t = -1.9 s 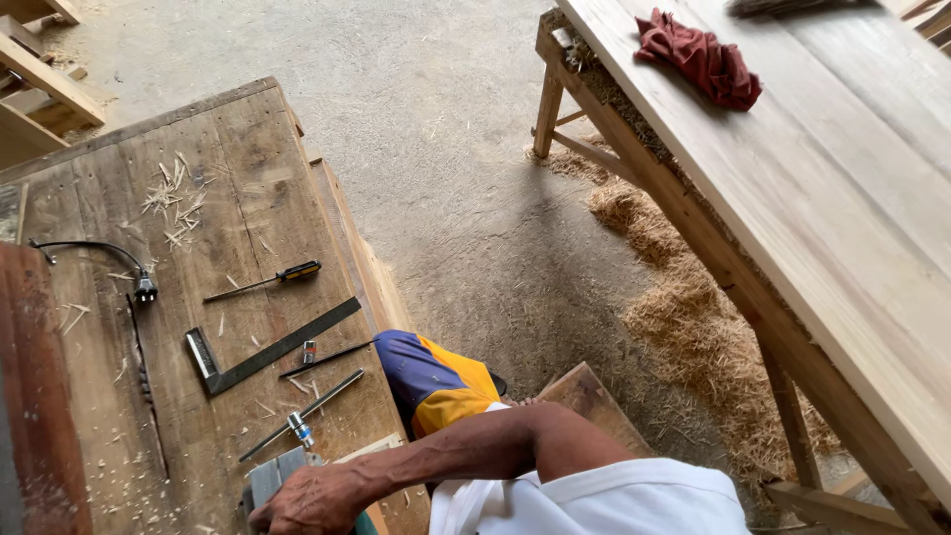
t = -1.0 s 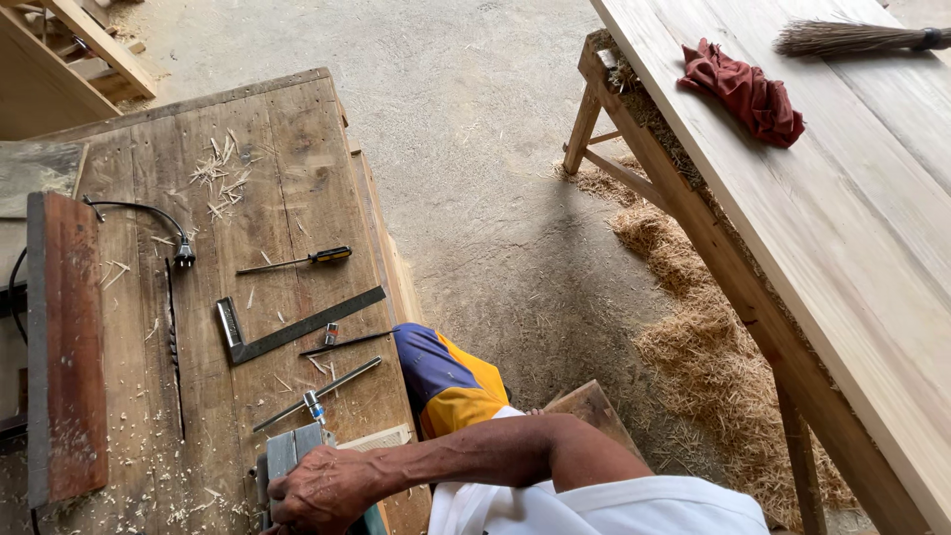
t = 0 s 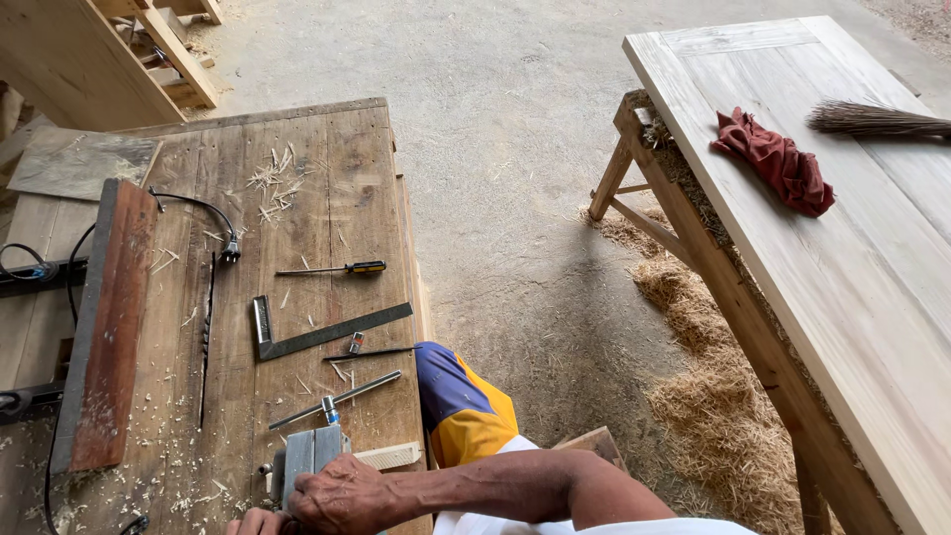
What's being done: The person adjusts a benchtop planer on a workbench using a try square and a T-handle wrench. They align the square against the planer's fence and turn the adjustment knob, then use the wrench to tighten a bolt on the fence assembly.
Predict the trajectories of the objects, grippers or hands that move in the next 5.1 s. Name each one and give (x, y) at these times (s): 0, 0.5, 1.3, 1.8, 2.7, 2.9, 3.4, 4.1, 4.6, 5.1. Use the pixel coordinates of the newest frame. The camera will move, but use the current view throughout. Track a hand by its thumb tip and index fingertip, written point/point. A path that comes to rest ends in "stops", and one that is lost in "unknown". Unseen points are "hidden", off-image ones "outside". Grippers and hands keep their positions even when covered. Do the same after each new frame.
metal try square: (319, 336) (319, 336) (319, 336) (319, 336) (319, 336) (319, 336) (312, 341) (304, 325) (231, 502) outside
left hand: (318, 495)/(307, 490) (298, 497)/(297, 483) (277, 520)/(293, 476) (287, 527)/(288, 522) (300, 516)/(302, 518) (321, 519)/(312, 526) outside/(316, 534) outside outside outside
right hand: (294, 528)/(306, 504) (290, 527)/(311, 510) (292, 533)/(282, 518) (344, 477)/(339, 473) (341, 516)/(345, 502) (333, 520)/(337, 510) (326, 340)/(318, 317) (329, 325)/(332, 313) (284, 439)/(278, 436) (281, 506)/(278, 510)

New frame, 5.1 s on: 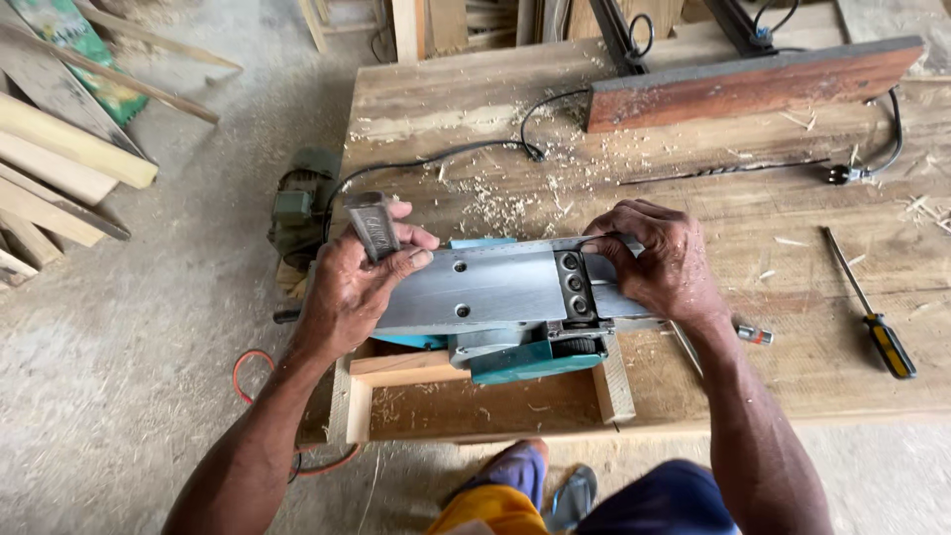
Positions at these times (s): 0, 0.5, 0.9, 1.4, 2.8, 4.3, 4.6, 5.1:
metal try square: (468, 248) (489, 237) (487, 228) (523, 224) (524, 226) (514, 222) stops
left hand: (418, 258)/(410, 212) (424, 251)/(428, 232) (429, 245)/(428, 226) (447, 239)/(446, 222) (452, 244)/(453, 229) stops
right hand: (594, 243)/(594, 238) (619, 241)/(612, 237) (625, 248)/(627, 220) (571, 374)/(577, 347) (569, 382)/(578, 352) (643, 257)/(648, 231) (639, 253)/(637, 239) (643, 248)/(638, 238)

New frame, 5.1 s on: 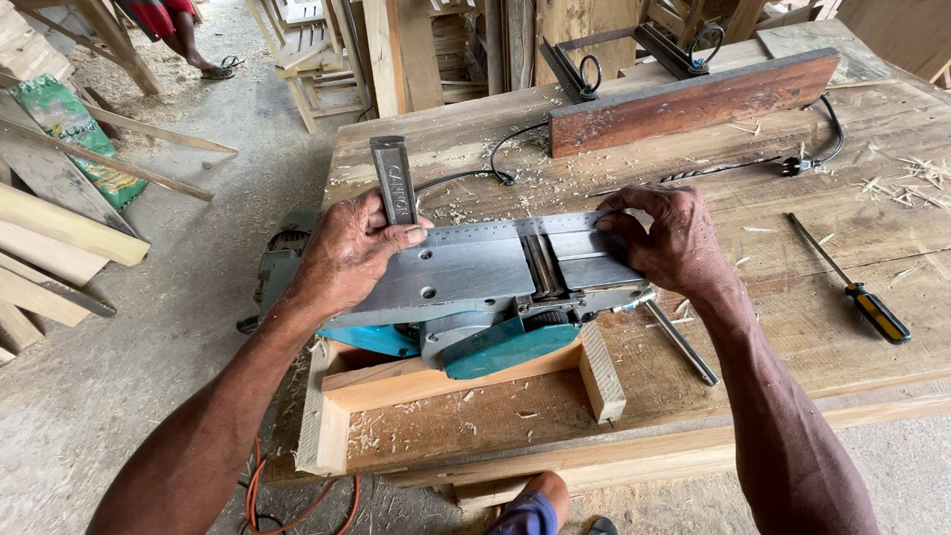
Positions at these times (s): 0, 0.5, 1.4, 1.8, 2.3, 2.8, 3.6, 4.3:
metal try square: (484, 230) (484, 230) (484, 229) (486, 229) (487, 230) (497, 229) (496, 230) (515, 279)
left hand: (416, 237)/(417, 222) (418, 237)/(417, 226) (420, 236)/(418, 223) (420, 236)/(421, 217) (421, 232)/(420, 218) (420, 237)/(417, 222) (421, 236)/(418, 223) (429, 277)/(429, 261)
right hand: (607, 225)/(599, 215) (604, 227)/(599, 214) (605, 227)/(600, 217) (606, 227)/(601, 216) (603, 245)/(603, 216) (542, 353)/(536, 318) (542, 354)/(537, 323) (543, 354)/(557, 320)

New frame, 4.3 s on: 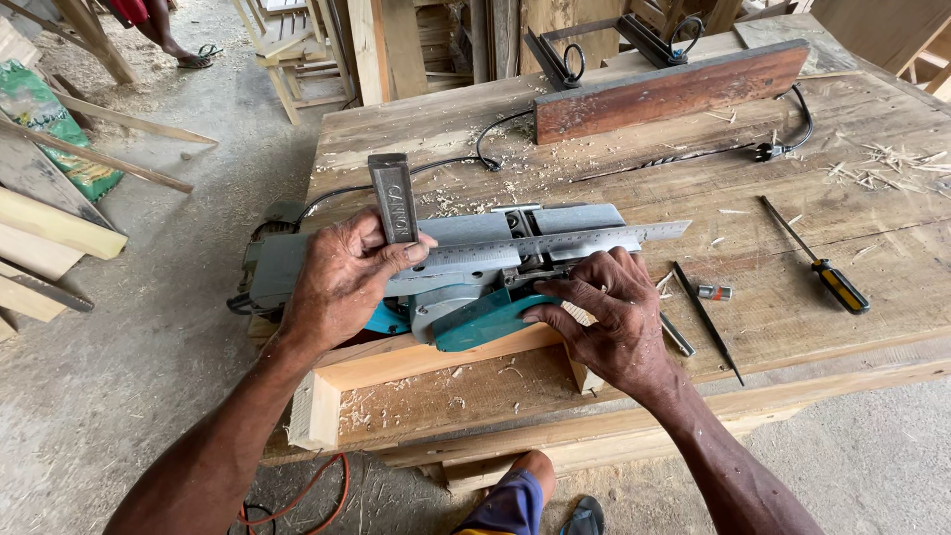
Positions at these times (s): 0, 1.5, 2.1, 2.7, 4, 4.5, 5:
metal try square: (502, 253) (499, 246) (497, 250) (494, 250) (488, 231) (490, 231) (481, 205)
left hand: (419, 250)/(419, 236) (420, 248)/(420, 233) (418, 249)/(423, 239) (420, 255)/(420, 245) (418, 238)/(415, 224) (408, 239)/(409, 219) (416, 206)/(415, 194)
right hand: (530, 323)/(543, 289) (593, 246)/(598, 220) (601, 239)/(606, 231) (599, 236)/(605, 229) (595, 222)/(593, 219) (595, 219)/(596, 217) (581, 198)/(580, 188)

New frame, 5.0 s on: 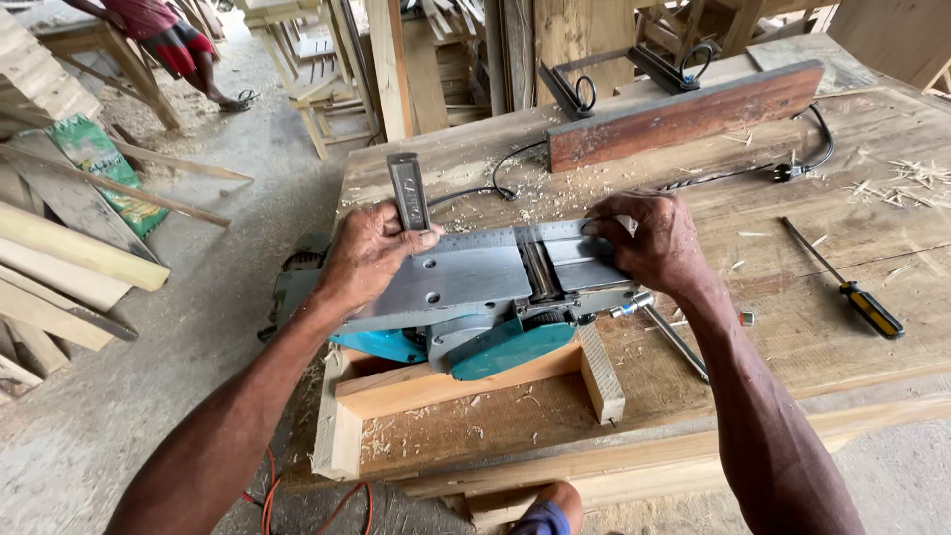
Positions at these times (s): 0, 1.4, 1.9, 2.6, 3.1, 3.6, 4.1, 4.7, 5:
metal try square: (493, 238) (507, 239) (507, 239) (520, 275) (526, 281) (525, 282) (524, 279) (520, 272) (505, 238)
left hand: (431, 241)/(431, 229) (431, 244)/(428, 231) (433, 245)/(429, 231) (435, 283)/(434, 270) (438, 285)/(438, 274) (436, 284)/(438, 272) (439, 286)/(438, 273) (436, 272)/(432, 263) (429, 238)/(427, 226)
right hand: (590, 229)/(589, 219) (554, 349)/(550, 321) (551, 347)/(549, 320) (552, 346)/(555, 322) (557, 343)/(555, 321) (553, 341)/(548, 323) (550, 342)/(548, 322) (551, 340)/(559, 322) (554, 341)/(560, 326)

